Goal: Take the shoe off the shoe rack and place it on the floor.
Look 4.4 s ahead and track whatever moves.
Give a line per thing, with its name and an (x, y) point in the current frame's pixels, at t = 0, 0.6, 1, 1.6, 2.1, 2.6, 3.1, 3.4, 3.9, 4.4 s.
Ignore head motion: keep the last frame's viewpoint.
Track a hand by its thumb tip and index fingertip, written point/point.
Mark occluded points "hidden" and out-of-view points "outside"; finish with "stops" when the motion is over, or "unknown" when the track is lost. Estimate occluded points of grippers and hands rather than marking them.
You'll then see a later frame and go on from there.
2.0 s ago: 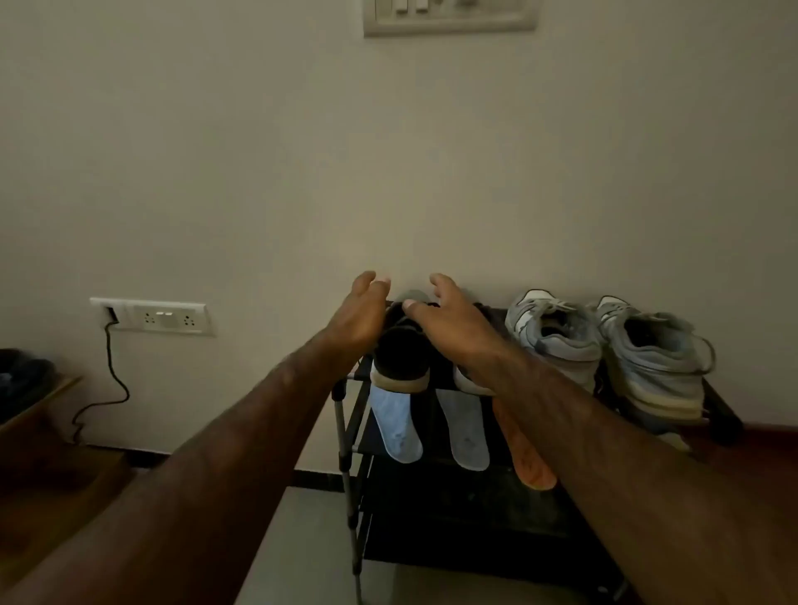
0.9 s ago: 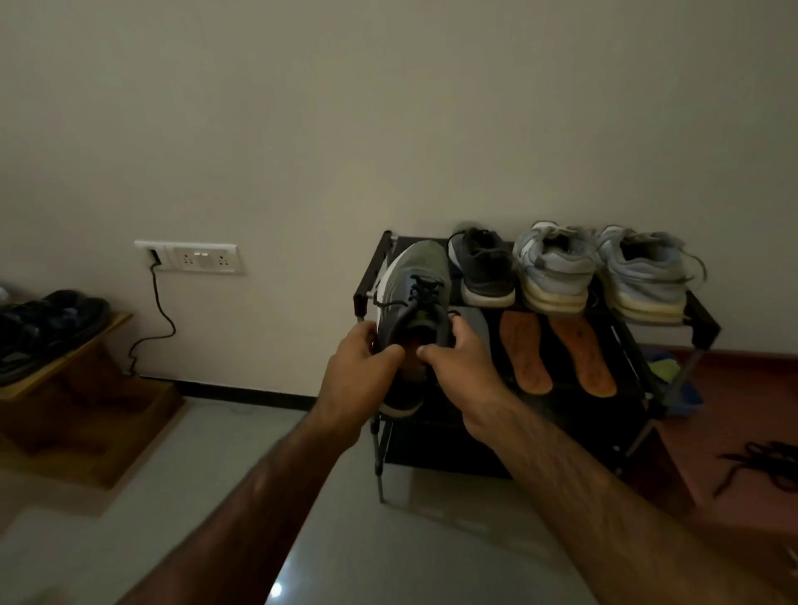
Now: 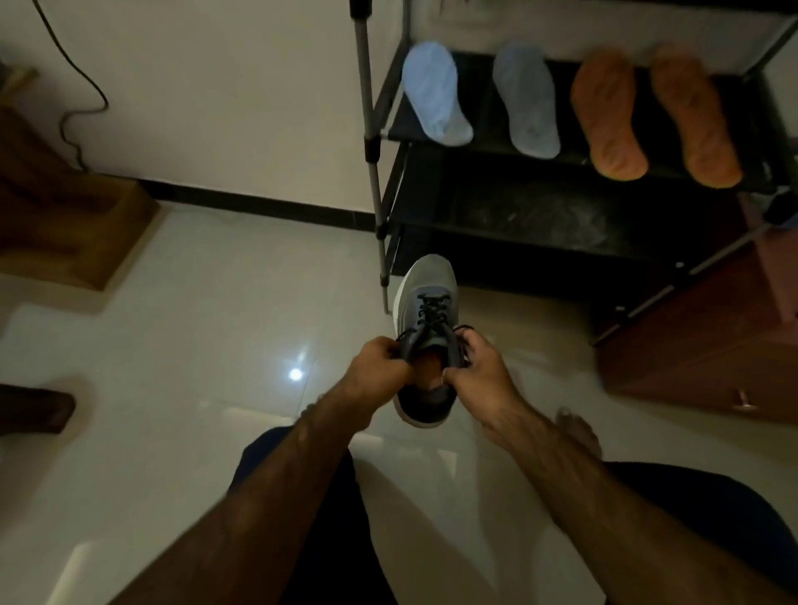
dark grey sneaker with black laces: (426, 334) (400, 384) (396, 391) (404, 392) stops
dark grey sneaker with black laces: outside outside outside outside outside outside outside outside outside (573, 77)
right hand: (445, 378)/(442, 331) (404, 415)/(415, 385) (400, 427)/(408, 394) (406, 427)/(414, 399) (438, 337)/(440, 298) outside outside outside outside (635, 93)/outside

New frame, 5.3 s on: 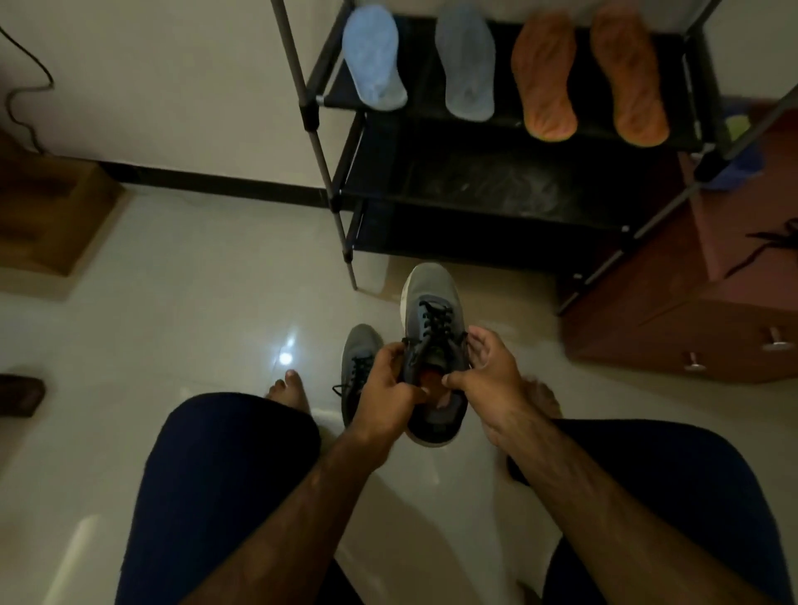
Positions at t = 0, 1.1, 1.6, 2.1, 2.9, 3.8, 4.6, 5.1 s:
dark grey sneaker with black laces: (434, 352) (409, 379) (398, 368) stops
white and grey sneaker: outside outside outside outside outside outside outside (540, 197)
left hand: (426, 397)/(412, 347) (386, 437)/(399, 407) (413, 394)/(407, 385) (450, 347)/(428, 312) outside outside outside (523, 258)/(520, 176)
right hand: (448, 385)/(468, 328) (414, 395)/(420, 371) (418, 391)/(421, 365) (451, 351)/(449, 303) outside outside outside (583, 242)/(584, 186)

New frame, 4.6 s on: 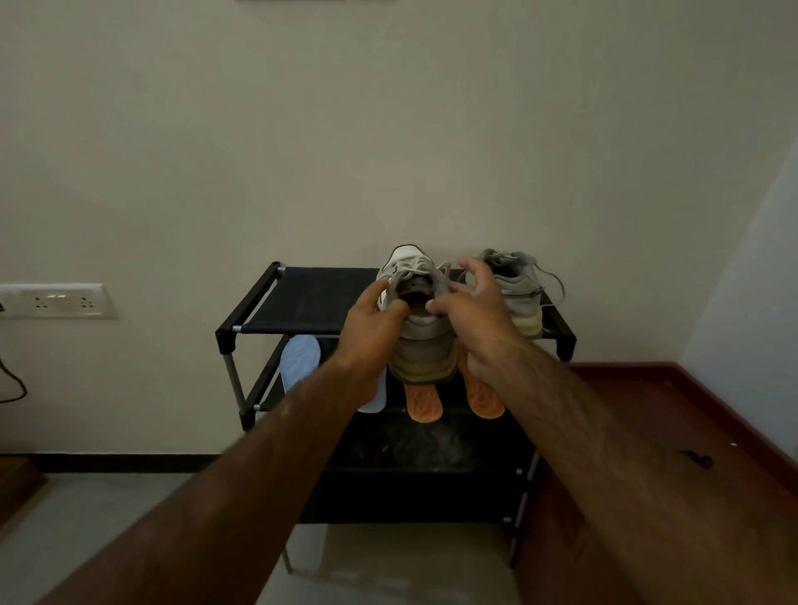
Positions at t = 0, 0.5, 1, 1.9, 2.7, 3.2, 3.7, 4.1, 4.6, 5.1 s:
white and grey sneaker: (418, 314) (400, 498) outside outside outside stops
left hand: (407, 303)/(404, 279) (375, 564)/(367, 497) outside outside unknown
right hand: (430, 308)/(455, 261) (425, 536)/(416, 492) outside outside outside outside (423, 568)/(422, 528) (487, 427)/(483, 398) (546, 280)/(539, 258) (520, 257)/(532, 248)

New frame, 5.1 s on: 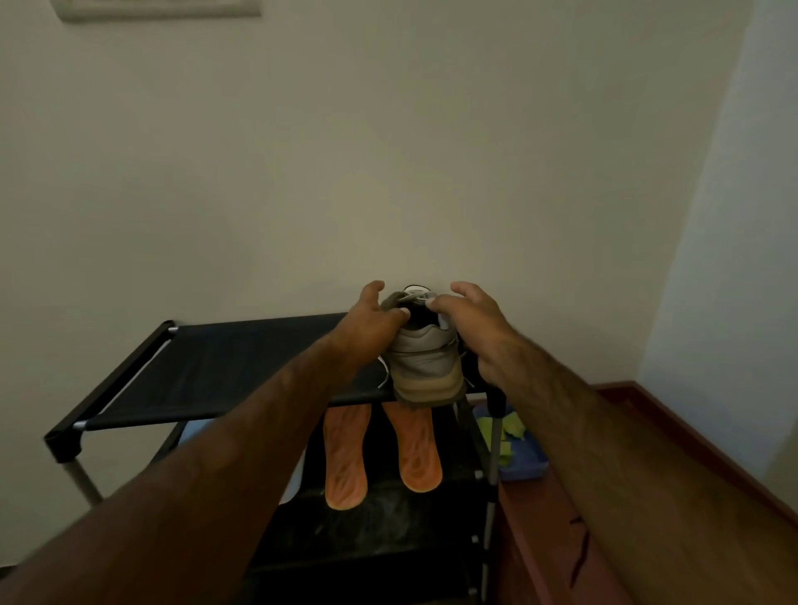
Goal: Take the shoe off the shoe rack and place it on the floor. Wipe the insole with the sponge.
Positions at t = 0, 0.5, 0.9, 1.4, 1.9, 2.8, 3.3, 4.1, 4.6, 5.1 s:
white and grey sneaker: (421, 346) (420, 340) (396, 397) outside outside outside outside outside stops
left hand: (405, 310)/(382, 283) (410, 325)/(417, 322) (371, 403)/(380, 359) outside outside outside unknown
right hand: (429, 299)/(447, 285) (432, 320)/(427, 309) (417, 380)/(410, 339) outside/(398, 566) outside outside unknown

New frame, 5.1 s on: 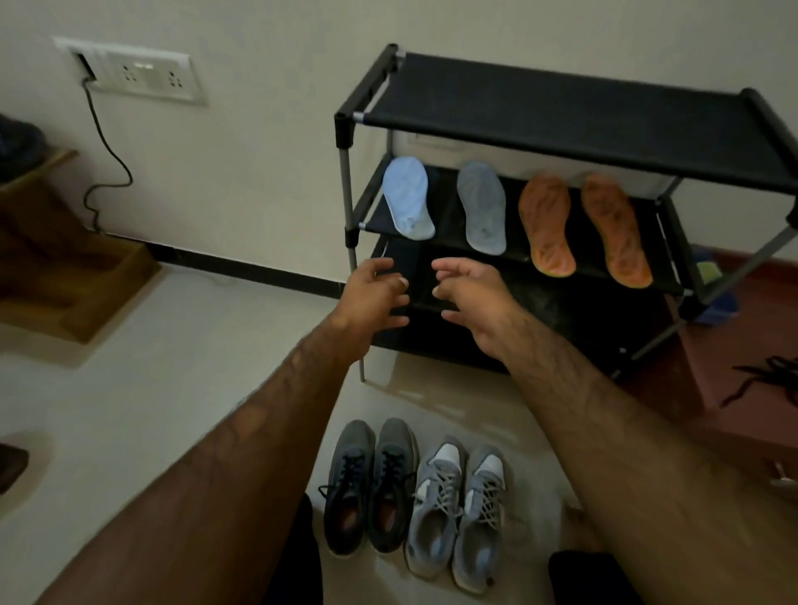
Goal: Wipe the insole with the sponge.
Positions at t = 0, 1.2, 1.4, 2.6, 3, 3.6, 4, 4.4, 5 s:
light blue insole: (408, 197) (423, 230) (435, 279) (570, 322) (563, 324) (553, 327) (491, 346) (392, 448) (363, 525)
yellow-green sponge: hidden hidden hidden (702, 267) (702, 267) (710, 270) (778, 315) (593, 483) (517, 601)
left hand: (403, 279)/(394, 261) (457, 256)/(464, 260) (513, 283)/(520, 291) (679, 329)/(670, 326) unknown
right hand: (434, 289)/(429, 260) (504, 276)/(489, 251) (552, 288)/(532, 265) (730, 282)/(722, 278) (677, 290)/(670, 286) (710, 276)/(711, 278) (768, 318)/(796, 295) (580, 483)/(582, 456) outside/(495, 577)

